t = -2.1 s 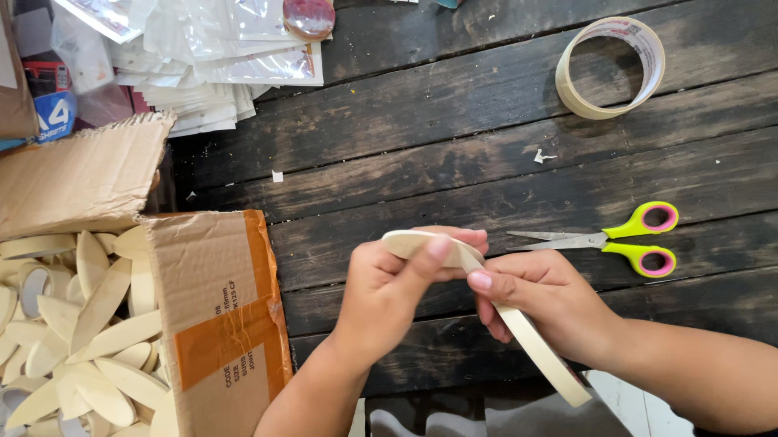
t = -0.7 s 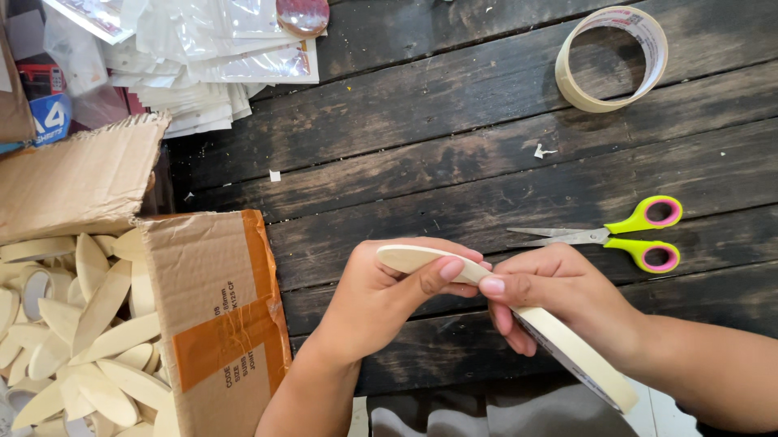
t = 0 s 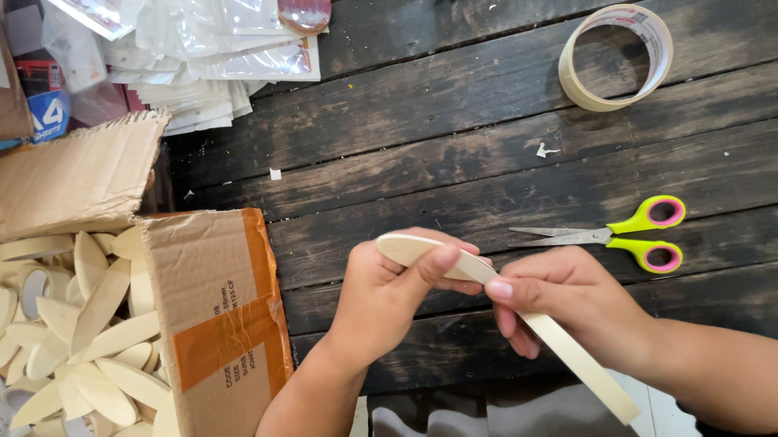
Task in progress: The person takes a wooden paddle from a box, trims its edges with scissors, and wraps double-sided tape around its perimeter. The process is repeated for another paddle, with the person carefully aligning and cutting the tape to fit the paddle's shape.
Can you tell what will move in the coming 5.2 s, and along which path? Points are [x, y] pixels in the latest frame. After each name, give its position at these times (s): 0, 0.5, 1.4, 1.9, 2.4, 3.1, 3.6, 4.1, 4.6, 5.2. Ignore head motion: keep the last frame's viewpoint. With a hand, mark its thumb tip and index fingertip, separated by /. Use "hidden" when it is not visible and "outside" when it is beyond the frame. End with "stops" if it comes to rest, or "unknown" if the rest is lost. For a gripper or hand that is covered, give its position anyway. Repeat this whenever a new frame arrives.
oval wooden paddle: [433, 257] [425, 262] [426, 272] [425, 256] [427, 248] [423, 246] [461, 241] [465, 253] [461, 237] [461, 232]
narrow double-sided tape roll: [579, 364] [571, 369] [566, 363] [540, 353] [534, 355] [537, 332] [540, 318] [546, 317] [517, 264] [531, 269]
left hand: [454, 250]/[474, 255] [448, 253]/[462, 256] [451, 264]/[466, 262] [459, 251]/[460, 249] [466, 250]/[464, 250] [409, 229]/[426, 216] [470, 247]/[451, 247] [467, 252]/[444, 264] [448, 238]/[447, 237] [440, 234]/[448, 239]
right hand: [493, 287]/[510, 336] [488, 289]/[506, 337] [483, 281]/[504, 328] [479, 270]/[491, 318] [479, 272]/[491, 318] [475, 259]/[492, 300] [477, 254]/[497, 292] [484, 268]/[513, 304] [493, 250]/[502, 228] [492, 243]/[505, 241]

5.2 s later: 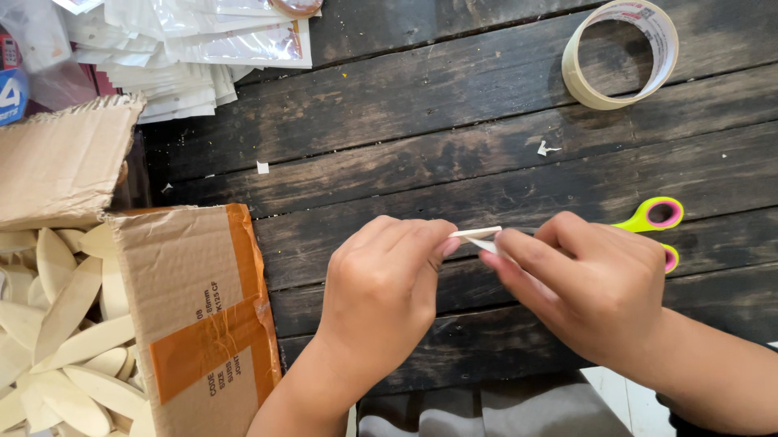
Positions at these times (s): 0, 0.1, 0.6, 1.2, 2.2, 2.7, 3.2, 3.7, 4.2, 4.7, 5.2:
oval wooden paddle: [464, 234] [464, 233] [466, 244] [478, 250] [467, 245] [451, 260] [451, 267] [466, 257] [463, 264] [462, 283] [457, 283]
narrow double-sided tape roll: [535, 273] [532, 272] [537, 307] [546, 310] [513, 279] [525, 290] [530, 305] [534, 300] [533, 301] [525, 290] [528, 293]
left hand: [442, 236]/[450, 241] [437, 235]/[448, 243] [448, 241]/[448, 255] [466, 251]/[464, 258] [461, 249]/[454, 256] [475, 256]/[467, 266] [484, 261]/[474, 269] [480, 251]/[469, 258] [479, 268]/[475, 270] [461, 261]/[485, 283] [456, 249]/[493, 286]
right hand: [494, 245]/[507, 243] [496, 242]/[501, 242] [503, 261]/[506, 271] [512, 252]/[527, 273] [492, 253]/[498, 261] [495, 265]/[498, 274] [502, 265]/[509, 282] [502, 259]/[517, 278] [506, 260]/[518, 280] [506, 255]/[516, 271] [508, 258]/[520, 274]

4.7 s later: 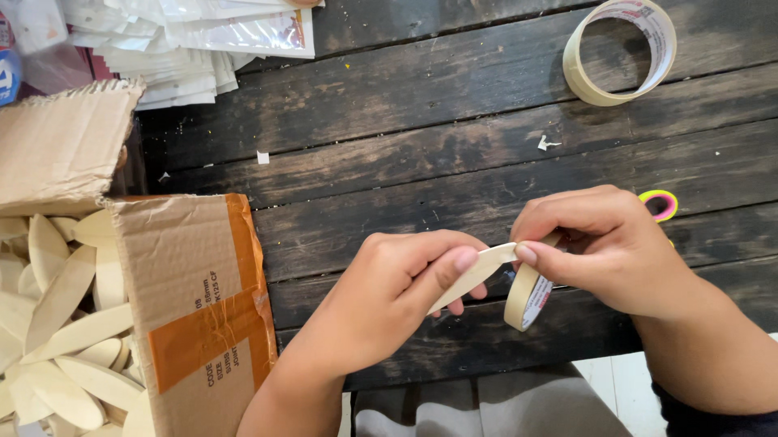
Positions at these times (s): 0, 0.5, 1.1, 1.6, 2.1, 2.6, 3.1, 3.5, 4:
oval wooden paddle: [470, 276] [466, 276] [463, 267] [471, 267] [451, 259] [447, 286] [453, 302] [456, 297] [467, 284]
narrow double-sided tape roll: [532, 284] [535, 286] [543, 288] [543, 286] [525, 273] [512, 268] [507, 240] [496, 244] [484, 237]
yellow-green and pink scissors: [655, 209] [655, 209] [655, 209] [655, 209] [655, 209] [655, 209] [598, 232] [631, 242] [518, 362]
left hand: [472, 253]/[494, 276] [468, 241]/[501, 279] [492, 263]/[494, 285] [512, 285]/[491, 282] [490, 254]/[480, 273] [493, 248]/[490, 265] [493, 259]/[495, 222] [488, 262]/[495, 218] [487, 253]/[484, 226]
right hand: [514, 249]/[523, 265] [516, 252]/[526, 268] [506, 263]/[532, 275] [509, 262]/[527, 275] [505, 258]/[509, 273] [503, 239]/[485, 249] [658, 258]/[642, 214] [664, 288]/[645, 249] outside/[482, 371]

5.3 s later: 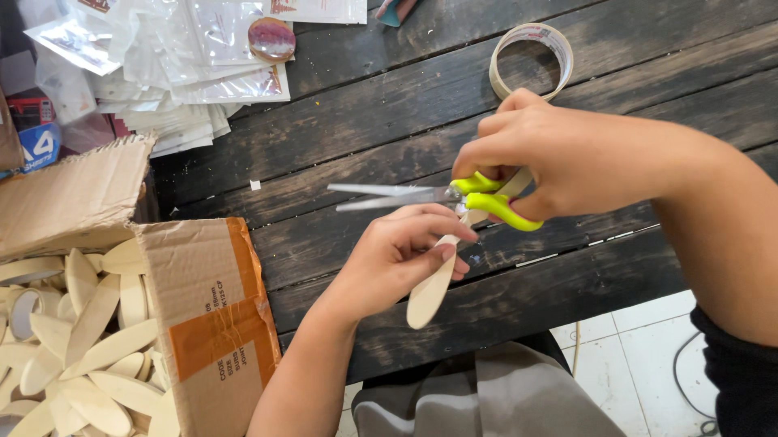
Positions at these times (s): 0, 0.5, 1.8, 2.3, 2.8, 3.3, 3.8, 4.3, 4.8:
oval wooden paddle: [433, 284] [424, 261] [441, 261] stops
narrow double-sided tape roll: [506, 194] [453, 129] [469, 135] [462, 133] [474, 136] stops
yellow-green and pink scissors: [451, 195] [585, 232] [507, 261] [505, 264] stops
left hand: [449, 248]/[470, 244] [432, 225]/[441, 200] [447, 232]/[452, 202] [448, 232]/[452, 197] [448, 235]/[456, 205] [448, 237]/[456, 205] [450, 234]/[457, 203] [456, 239]/[460, 204] [457, 239]/[461, 202]
right hand: [514, 213]/[475, 200] [562, 283]/[580, 239] [535, 285]/[525, 259] [537, 287]/[528, 260] [519, 320]/[514, 293] [525, 325]/[516, 298] [522, 325]/[520, 299] [519, 322]/[517, 296] [516, 315]/[521, 300]

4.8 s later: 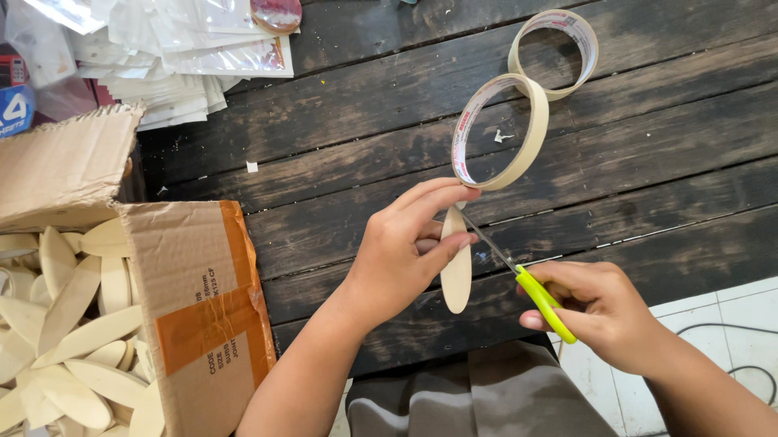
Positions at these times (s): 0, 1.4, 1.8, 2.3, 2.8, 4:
oval wooden paddle: [456, 261] [437, 253] [436, 254] [423, 242] [430, 231] [426, 212]
narrow double-sided tape roll: [500, 131] [440, 128] [442, 131] [474, 128] [458, 136] [458, 136]
yellow-green and pink scissors: [514, 268] [500, 203] [490, 209] stops
left hand: [469, 238]/[476, 199] [444, 227]/[451, 175] [442, 227]/[453, 178] [430, 216]/[408, 152] [447, 217]/[404, 170] [443, 202]/[439, 188]
right hand: [521, 318]/[527, 302] [547, 222]/[540, 202] [548, 205]/[527, 185] [470, 171]/[470, 167] [459, 196]/[455, 176] [444, 183]/[447, 180]

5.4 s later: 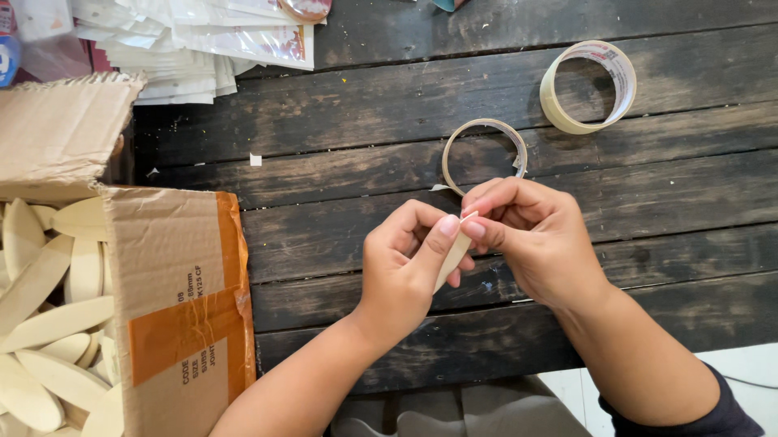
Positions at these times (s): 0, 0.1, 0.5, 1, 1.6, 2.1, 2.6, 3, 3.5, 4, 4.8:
oval wooden paddle: [452, 254] [452, 254] [446, 256] [447, 256] [460, 229] [463, 246] [458, 245] [466, 243] [474, 244] [486, 225] [470, 211]
left hand: [452, 219]/[464, 233] [450, 217]/[463, 232] [446, 223]/[450, 241] [447, 226]/[448, 243] [463, 230]/[471, 211] [462, 239]/[475, 218] [455, 237]/[475, 214] [462, 248]/[475, 218] [466, 251]/[470, 224] [475, 240]/[495, 217] [463, 227]/[479, 198]
right hand: [465, 225]/[471, 215] [467, 227]/[470, 216] [481, 225]/[470, 207] [509, 217]/[480, 197] [467, 216]/[474, 195] [507, 200]/[493, 196] [504, 231]/[490, 192] [508, 221]/[495, 202] [520, 196]/[483, 200] [513, 157]/[499, 163] [481, 189]/[470, 186]

